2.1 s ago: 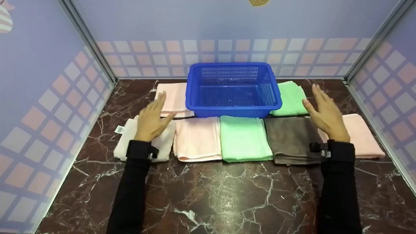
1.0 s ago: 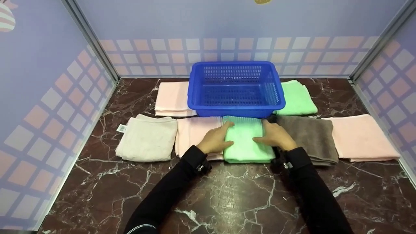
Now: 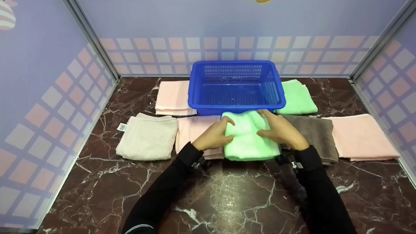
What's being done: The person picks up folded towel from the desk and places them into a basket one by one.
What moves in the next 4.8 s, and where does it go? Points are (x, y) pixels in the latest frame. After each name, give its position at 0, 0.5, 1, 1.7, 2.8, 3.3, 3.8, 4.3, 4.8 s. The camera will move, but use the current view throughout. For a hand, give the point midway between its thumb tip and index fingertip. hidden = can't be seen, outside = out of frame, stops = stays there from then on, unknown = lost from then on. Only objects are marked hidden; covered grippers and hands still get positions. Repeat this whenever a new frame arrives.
folded green towel: (249, 136) (249, 108) (238, 78) (233, 88) (222, 95) stops
folded pink towel: (196, 133) (196, 133) (196, 133) (196, 133) (196, 133) (196, 133) (196, 133) (207, 136) (223, 138)
left hand: (231, 127) (229, 102) (220, 77) (214, 89) (212, 94) (211, 85) (182, 118) (191, 136) (210, 137)
right hand: (254, 119) (253, 100) (245, 71) (241, 87) (229, 96) (237, 82) (265, 89) (267, 90) unknown

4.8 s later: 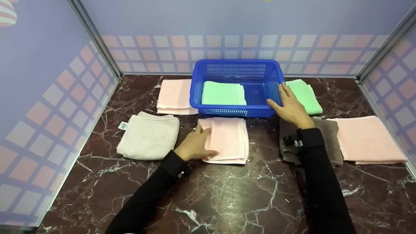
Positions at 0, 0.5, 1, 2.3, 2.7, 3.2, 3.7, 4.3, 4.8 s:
folded pink towel: (225, 140) (243, 142) (243, 142) (241, 143) (241, 130) (235, 82) (227, 79) (224, 92) (224, 92)
left hand: (212, 137) (226, 136) (224, 136) (227, 140) (224, 129) (216, 83) (210, 80) (210, 93) (213, 91)

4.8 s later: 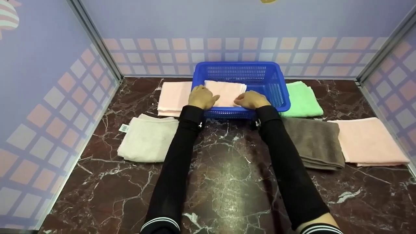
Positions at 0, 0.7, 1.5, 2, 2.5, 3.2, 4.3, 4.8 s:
folded off-white towel: (149, 138) (149, 138) (187, 144) (224, 146) (227, 146) (227, 146) (227, 147) (228, 139)
left hand: (213, 93) (137, 113) (167, 131) (200, 134) (199, 134) (201, 134) (206, 136) (209, 126)
right hand: (233, 98) (281, 81) (279, 81) (279, 81) (280, 81) (261, 92) (240, 137) (245, 126)

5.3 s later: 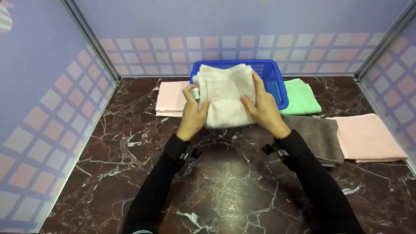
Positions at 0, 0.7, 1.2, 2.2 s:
folded off-white towel: (226, 96) (225, 84) (223, 91) (224, 91)
right hand: (244, 82) (234, 82) (232, 93) (245, 80)

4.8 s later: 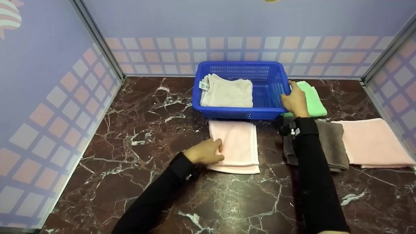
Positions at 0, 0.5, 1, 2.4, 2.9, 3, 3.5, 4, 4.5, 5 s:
folded pink towel: (233, 147) (233, 146) (233, 146) (237, 112) (231, 79) (230, 84) (228, 91) stops
left hand: (219, 151) (210, 138) (214, 146) (222, 108) (213, 80) (213, 84) (211, 94) stops
right hand: (284, 84) (281, 90) (247, 132) (244, 110) (239, 79) (238, 82) (237, 96) (238, 92) (265, 96) (313, 133)

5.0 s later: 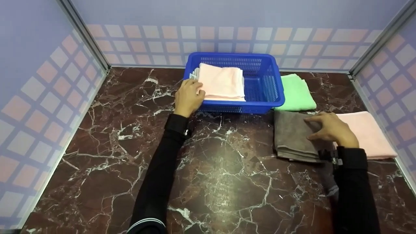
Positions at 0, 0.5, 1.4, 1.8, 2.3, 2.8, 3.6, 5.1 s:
folded brown towel: (302, 136) (282, 138) (251, 140) (251, 140) (252, 140) (253, 140) (252, 123) (251, 84)
left hand: (200, 85) (200, 85) (202, 79) (224, 122) (232, 124) (235, 126) (230, 108) (246, 89)
right hand: (303, 126) (280, 129) (258, 124) (263, 123) (260, 126) (258, 125) (263, 106) (254, 89)

